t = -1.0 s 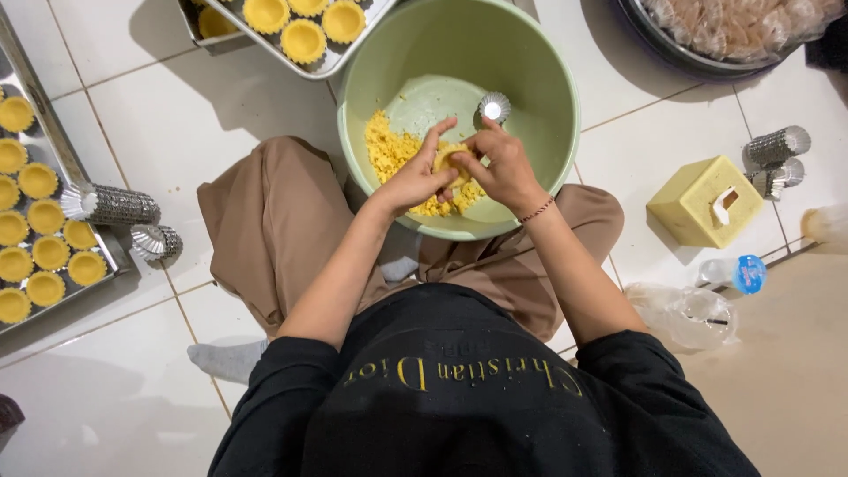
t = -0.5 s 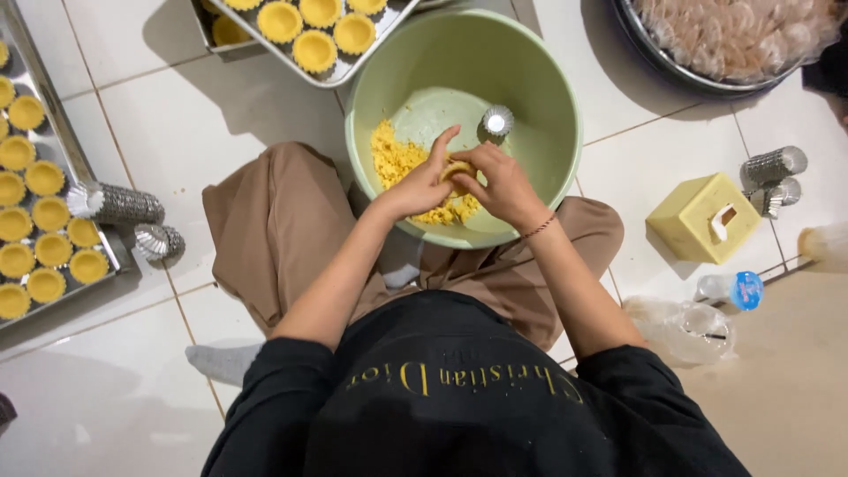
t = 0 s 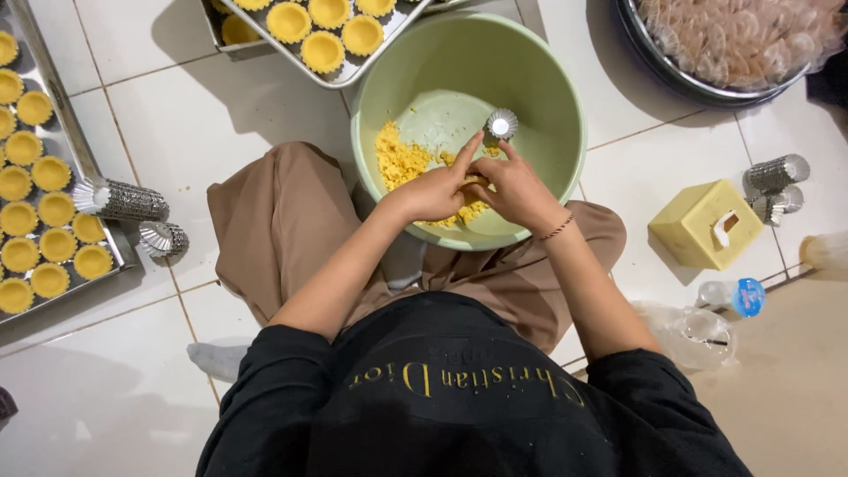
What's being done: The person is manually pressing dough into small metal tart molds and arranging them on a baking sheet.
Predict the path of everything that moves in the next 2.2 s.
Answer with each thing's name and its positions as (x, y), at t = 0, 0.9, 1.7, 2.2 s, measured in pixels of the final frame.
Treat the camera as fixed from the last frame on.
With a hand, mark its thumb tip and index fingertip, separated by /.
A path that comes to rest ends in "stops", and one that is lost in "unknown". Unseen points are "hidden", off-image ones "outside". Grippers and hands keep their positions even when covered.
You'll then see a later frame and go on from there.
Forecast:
dough-lined metal tart mold: (472, 179) (465, 176) (449, 176) (444, 191)
left hand: (460, 188)/(476, 125) (455, 189)/(465, 128) (456, 177)/(464, 152) (444, 189)/(448, 168)
right hand: (470, 180)/(479, 176) (472, 179)/(470, 164) (446, 200)/(454, 150) (454, 175)/(466, 142)

